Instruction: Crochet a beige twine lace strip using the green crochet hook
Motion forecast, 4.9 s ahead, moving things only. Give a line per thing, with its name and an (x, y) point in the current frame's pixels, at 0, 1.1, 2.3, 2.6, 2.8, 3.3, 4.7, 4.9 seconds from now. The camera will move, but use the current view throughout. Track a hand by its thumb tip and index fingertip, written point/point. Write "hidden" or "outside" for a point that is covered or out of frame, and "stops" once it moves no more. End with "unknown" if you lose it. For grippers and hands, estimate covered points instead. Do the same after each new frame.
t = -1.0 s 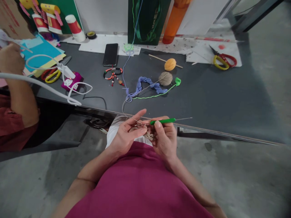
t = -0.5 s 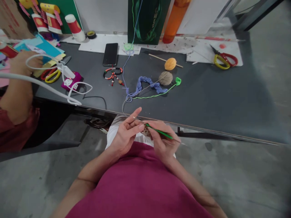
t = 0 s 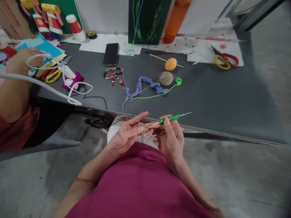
green crochet hook: (170, 119) (175, 126) (175, 126) (162, 123) (164, 122) (175, 127) (178, 136) (173, 139)
left hand: (145, 129)/(148, 115) (144, 126)/(144, 111) (145, 127)/(144, 109) (149, 132)/(148, 112) (148, 128)/(148, 111) (146, 127)/(140, 105) stops
right hand: (164, 118)/(159, 120) (165, 125)/(161, 124) (164, 125)/(161, 125) (157, 122)/(154, 123) (155, 122)/(153, 122) (163, 125)/(162, 124) (160, 134)/(160, 130) (157, 137)/(156, 132)

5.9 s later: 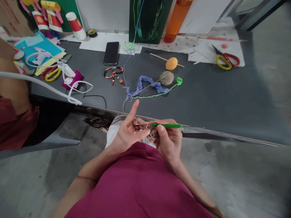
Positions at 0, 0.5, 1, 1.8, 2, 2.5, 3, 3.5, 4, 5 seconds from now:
green crochet hook: (166, 125) (162, 129) (171, 119) (182, 134) (175, 142) (177, 136) (166, 124) (167, 126) (175, 122) (166, 128)
left hand: (151, 132)/(136, 99) (151, 134)/(130, 99) (149, 133)/(141, 105) (148, 132)/(139, 104) (147, 131)/(137, 103) (145, 128)/(146, 111) (148, 130)/(147, 107) (147, 129)/(149, 112) (145, 132)/(152, 117) (148, 129)/(147, 110)
right hand: (156, 126)/(155, 125) (152, 126)/(153, 125) (165, 120)/(161, 122) (165, 133)/(162, 132) (157, 137)/(151, 134) (160, 134)/(160, 129) (156, 124)/(154, 124) (156, 125)/(155, 124) (168, 122)/(164, 123) (155, 126)/(155, 126)

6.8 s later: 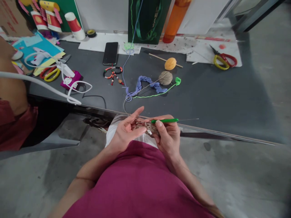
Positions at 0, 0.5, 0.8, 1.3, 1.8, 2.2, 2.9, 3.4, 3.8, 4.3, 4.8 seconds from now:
green crochet hook: (164, 121) (159, 132) (166, 122) (170, 118) (172, 117) (171, 118) (171, 118) (172, 120) (177, 124) (174, 136) (159, 140)
beige twine lace strip: (150, 128) (150, 130) (152, 127) (154, 129) (154, 130) (154, 130) (154, 130) (154, 130) (154, 132) (153, 132) (146, 128)
left hand: (148, 128)/(144, 108) (147, 128)/(140, 105) (145, 127)/(141, 107) (143, 128)/(138, 105) (143, 128)/(138, 105) (142, 128)/(138, 106) (144, 131)/(140, 106) (143, 130)/(139, 106) (143, 130)/(138, 107) (144, 129)/(137, 106) (144, 126)/(118, 98)
right hand: (155, 120)/(154, 121) (148, 129)/(150, 127) (159, 121)/(159, 122) (164, 117)/(161, 120) (166, 116)/(162, 120) (165, 118)/(161, 121) (165, 118)/(161, 121) (165, 121)/(161, 123) (165, 124)/(163, 127) (156, 134)/(152, 133) (148, 133)/(144, 129)

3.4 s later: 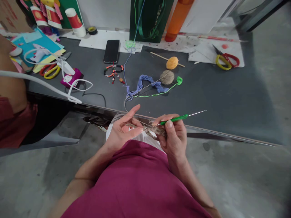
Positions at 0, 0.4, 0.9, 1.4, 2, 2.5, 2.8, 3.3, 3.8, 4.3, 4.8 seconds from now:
green crochet hook: (174, 119) (178, 124) (175, 136) (160, 139) (177, 129) (167, 126) (161, 139) (175, 128) (170, 124) (157, 138) (171, 131)
beige twine lace strip: (155, 130) (155, 131) (153, 132) (147, 128) (152, 133) (151, 132) (148, 132) (151, 130) (151, 130) (147, 130) (150, 132)
left hand: (144, 129)/(139, 105) (143, 129)/(138, 106) (144, 128)/(138, 105) (145, 126)/(118, 97) (142, 127)/(141, 107) (146, 128)/(142, 105) (146, 126)/(136, 103) (147, 126)/(142, 105) (147, 128)/(145, 109) (147, 125)/(141, 107) (147, 126)/(143, 106)
right hand: (167, 120)/(162, 122) (167, 124)/(164, 126) (157, 133)/(153, 132) (148, 132)/(145, 129) (166, 128)/(164, 126) (157, 125)/(156, 125) (149, 134)/(152, 132) (161, 126)/(163, 126) (159, 123)/(160, 124) (147, 131)/(146, 130) (156, 127)/(158, 126)

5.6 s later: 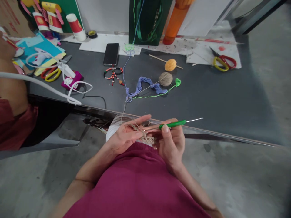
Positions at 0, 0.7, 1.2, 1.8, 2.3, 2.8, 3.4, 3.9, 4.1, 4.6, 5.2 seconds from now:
green crochet hook: (172, 124) (163, 125) (166, 124) (163, 131) (175, 125) (157, 137) (175, 123) (157, 138) (165, 131) (170, 121) (160, 136)
beige twine lace strip: (147, 138) (149, 135) (149, 131) (148, 131) (149, 133) (146, 131) (149, 132) (146, 132) (149, 132) (149, 135) (147, 133)
left hand: (146, 134)/(151, 118) (150, 134)/(148, 113) (145, 130)/(144, 111) (147, 129)/(145, 110) (145, 129)/(145, 112) (146, 127)/(142, 109) (145, 127)/(144, 112) (146, 127)/(141, 108) (146, 127)/(143, 110) (145, 129)/(146, 115) (146, 127)/(143, 111)
right hand: (163, 124)/(161, 125) (156, 125)/(155, 126) (154, 122)/(155, 124) (151, 129)/(153, 128) (164, 124)/(163, 125) (147, 131)/(147, 130) (164, 123)/(162, 124) (147, 132)/(146, 131) (153, 128)/(151, 127) (164, 121)/(160, 122) (148, 131)/(148, 129)

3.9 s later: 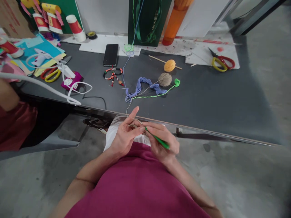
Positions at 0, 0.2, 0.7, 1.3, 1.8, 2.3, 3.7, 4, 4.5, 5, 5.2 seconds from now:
green crochet hook: (157, 138) (164, 131) (170, 121) (159, 136) (172, 130) (163, 124) (161, 133) (162, 127) (168, 120) stops
beige twine lace strip: (145, 132) (148, 132) (149, 135) (146, 133) (149, 135) (149, 137) (147, 136) (150, 134) (151, 133) (153, 133) (154, 132)
left hand: (145, 127)/(140, 108) (145, 127)/(142, 110) (144, 130)/(146, 115) (146, 127)/(142, 111) (144, 128)/(145, 113) (148, 133)/(149, 118) (148, 129)/(142, 108) (151, 132)/(145, 109) (146, 131)/(144, 112) (145, 131)/(144, 113) (145, 129)/(145, 113)
right hand: (146, 132)/(145, 131) (152, 128)/(150, 127) (163, 121)/(160, 122) (147, 132)/(147, 129) (161, 128)/(157, 126) (157, 123)/(155, 124) (150, 129)/(150, 128) (152, 124)/(154, 125) (161, 120)/(158, 123) stops

